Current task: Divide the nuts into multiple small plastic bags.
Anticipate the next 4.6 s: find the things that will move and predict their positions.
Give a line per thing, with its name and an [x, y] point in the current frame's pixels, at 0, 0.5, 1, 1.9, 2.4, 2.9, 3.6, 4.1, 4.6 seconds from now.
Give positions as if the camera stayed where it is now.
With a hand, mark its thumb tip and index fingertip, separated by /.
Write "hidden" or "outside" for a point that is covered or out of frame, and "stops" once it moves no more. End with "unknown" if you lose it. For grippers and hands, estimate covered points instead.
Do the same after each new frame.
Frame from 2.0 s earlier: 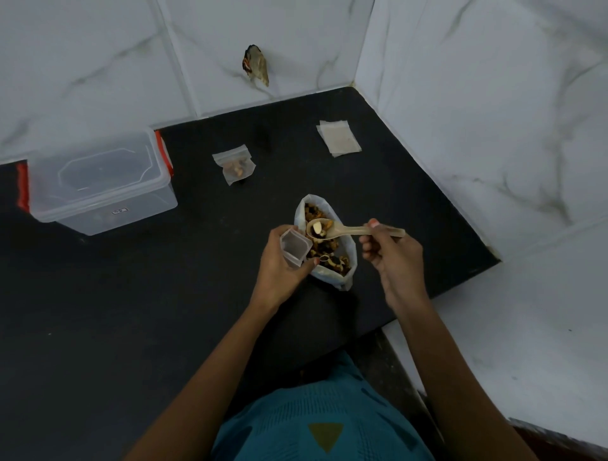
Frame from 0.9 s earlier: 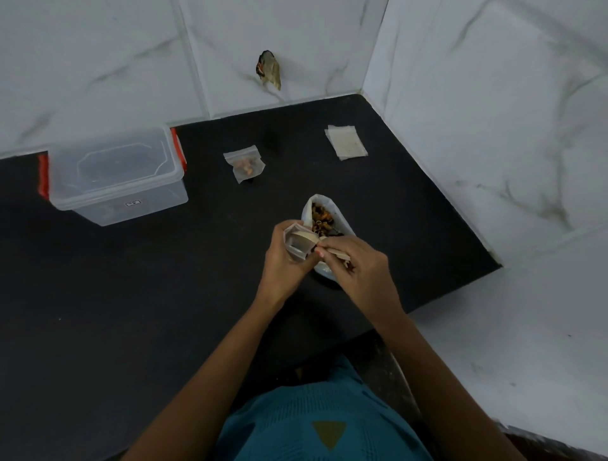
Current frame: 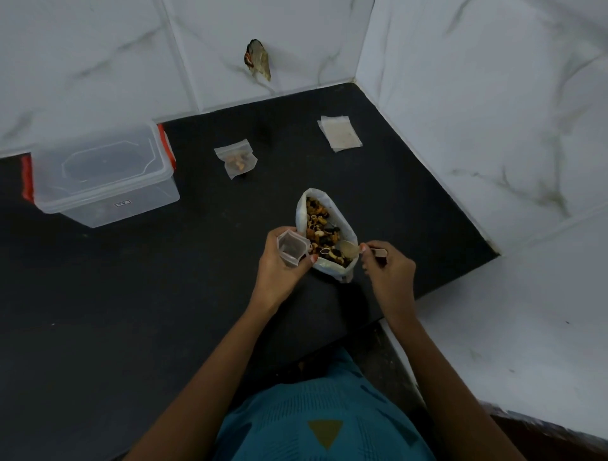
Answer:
small wooden spoon: [359, 251] [360, 249] [366, 241] [316, 238] [349, 216] [345, 239] [344, 244] stops
small clear zip bag: [294, 249] [298, 252] [300, 248] [295, 236] [290, 238] [291, 242] [294, 235] [292, 230] [292, 228]
left hand: [315, 256]/[295, 227] [321, 260]/[304, 232] [321, 260]/[303, 228] [319, 243]/[299, 214] [312, 247]/[292, 216] [313, 252]/[293, 220] [316, 247]/[295, 213] [275, 215]/[273, 192] [288, 205]/[290, 198]
right hand: [366, 247]/[362, 241] [372, 240]/[368, 241] [384, 235]/[377, 236] [310, 238]/[309, 230] [365, 209]/[362, 211] [350, 240]/[351, 239] [292, 249]/[293, 234] [313, 222]/[310, 212] [303, 211]/[316, 176]

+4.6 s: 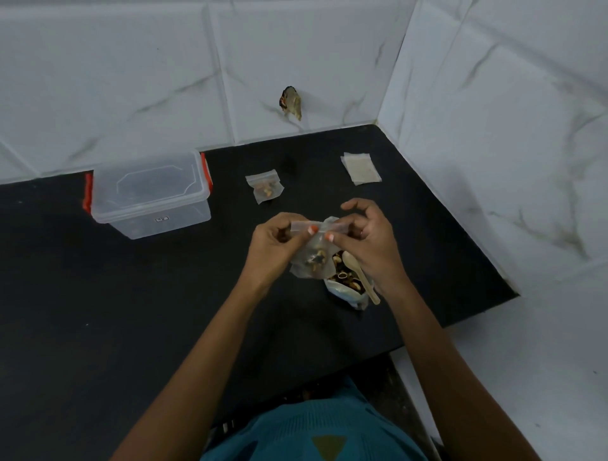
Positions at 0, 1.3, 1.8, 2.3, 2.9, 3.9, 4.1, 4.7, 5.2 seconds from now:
small clear zip bag: [315, 250] [311, 241] [312, 234] [308, 228] [315, 196] [310, 178] stops
left hand: [314, 228]/[315, 222] [303, 223]/[305, 211] [295, 220]/[299, 215] [308, 209]/[309, 203] [300, 180]/[305, 182] [304, 175]/[288, 163] [304, 168]/[296, 155] [354, 166]/[345, 166] [354, 164]/[346, 163]
right hand: [326, 235]/[340, 205] [323, 221]/[318, 216] [331, 216]/[327, 208] [328, 207]/[320, 203] [324, 181]/[323, 178] [317, 165]/[318, 158] [323, 161]/[323, 156] [371, 167]/[373, 162] [371, 162]/[373, 161]

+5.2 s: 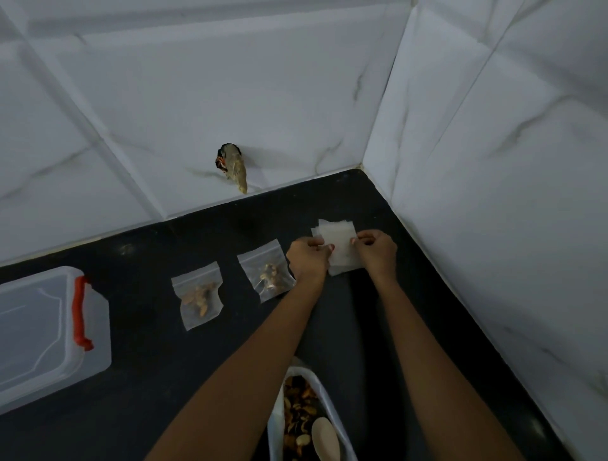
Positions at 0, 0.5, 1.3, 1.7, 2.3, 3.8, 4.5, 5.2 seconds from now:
small clear zip bag: [340, 244] [342, 245] outside outside outside outside outside outside
left hand: [331, 245]/[320, 241] [324, 251]/[320, 243] [234, 438]/[238, 432] outside outside outside outside outside
right hand: [355, 237]/[358, 233] [356, 236]/[357, 228] [266, 448]/[265, 426] outside outside outside outside outside

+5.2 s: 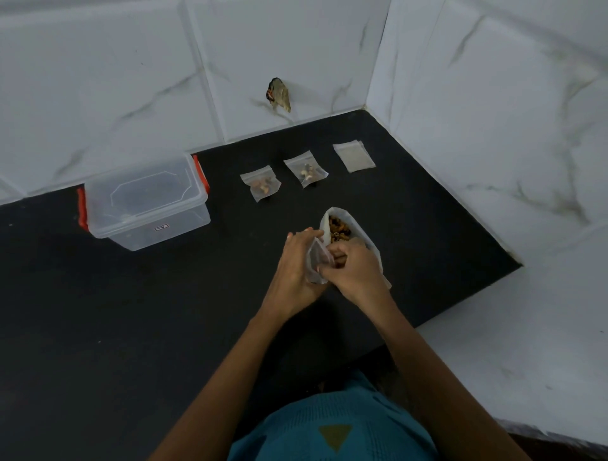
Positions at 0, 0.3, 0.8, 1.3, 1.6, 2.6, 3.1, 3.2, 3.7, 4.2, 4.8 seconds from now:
small wooden spoon: [385, 280] [385, 280] [377, 271] [369, 262] [376, 259] [373, 249] stops
small clear zip bag: [318, 261] [319, 260] [310, 258] [313, 267] [318, 267] [328, 270] stops
left hand: [337, 277]/[322, 229] [339, 273]/[325, 235] [336, 268]/[316, 234] [330, 276]/[322, 249] [334, 277]/[325, 249] [346, 279]/[336, 260] [345, 276]/[341, 260] [346, 277]/[340, 260] [347, 276]/[342, 257] stops
right hand: [318, 263]/[316, 252] [311, 262]/[317, 246] [324, 244]/[326, 243] [377, 271]/[382, 265] [386, 261]/[382, 257] [377, 247]/[370, 244] [381, 245]/[375, 241] [382, 247]/[378, 242] [376, 243]/[371, 240] [381, 248]/[375, 247] [378, 247]/[374, 244]

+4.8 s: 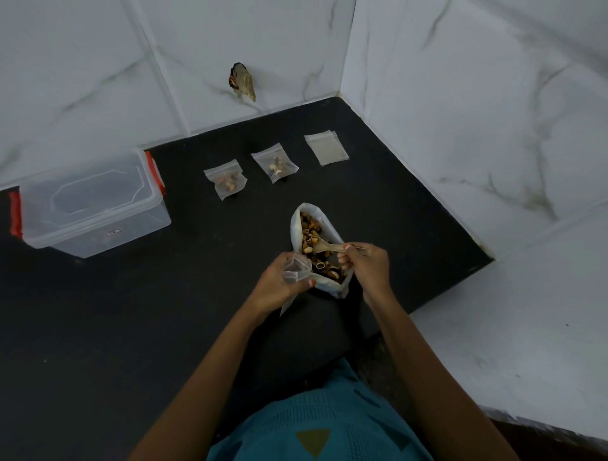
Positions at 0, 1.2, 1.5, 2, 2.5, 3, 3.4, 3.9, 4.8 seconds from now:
small wooden spoon: [338, 248] [339, 244] [344, 242] [318, 249] [305, 254] [297, 252] [308, 243] [341, 233] [328, 249]
small clear zip bag: [296, 270] [293, 269] [284, 259] [289, 255] [285, 253] [279, 252] [277, 250] [273, 254] [288, 264]
left hand: [314, 279]/[311, 259] [312, 278]/[308, 257] [304, 270]/[290, 240] [308, 266]/[290, 234] [305, 259]/[287, 226] [303, 258]/[281, 224] [299, 256]/[281, 227] [291, 261]/[278, 233] [302, 273]/[298, 250]
right hand: [347, 247]/[343, 244] [353, 247]/[348, 246] [360, 244]/[356, 242] [332, 245]/[325, 243] [309, 249]/[304, 238] [310, 260]/[301, 254] [321, 248]/[315, 236] [355, 235]/[350, 229] [338, 248]/[332, 244]

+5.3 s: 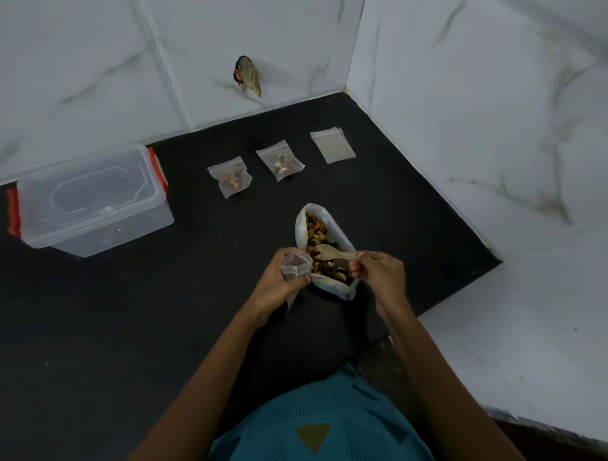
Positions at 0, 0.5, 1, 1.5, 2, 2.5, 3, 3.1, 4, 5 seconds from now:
small wooden spoon: [344, 255] [343, 256] [341, 257] [338, 257] [347, 257] [335, 249] [312, 272] [308, 277] [316, 263] [352, 242]
left hand: [311, 275]/[307, 251] [310, 276]/[307, 252] [311, 275]/[307, 252] [309, 276]/[307, 253] [310, 279]/[304, 250] [312, 270]/[291, 237] [318, 271]/[292, 238] [317, 273]/[292, 239] [309, 263]/[293, 239] [306, 265]/[294, 238]
right hand: [358, 254]/[352, 253] [359, 255]/[352, 255] [355, 258]/[348, 257] [350, 256]/[343, 256] [365, 259]/[360, 258] [360, 247]/[351, 248] [310, 277]/[302, 265] [307, 281]/[300, 267] [333, 275]/[323, 261] [360, 246]/[354, 238]

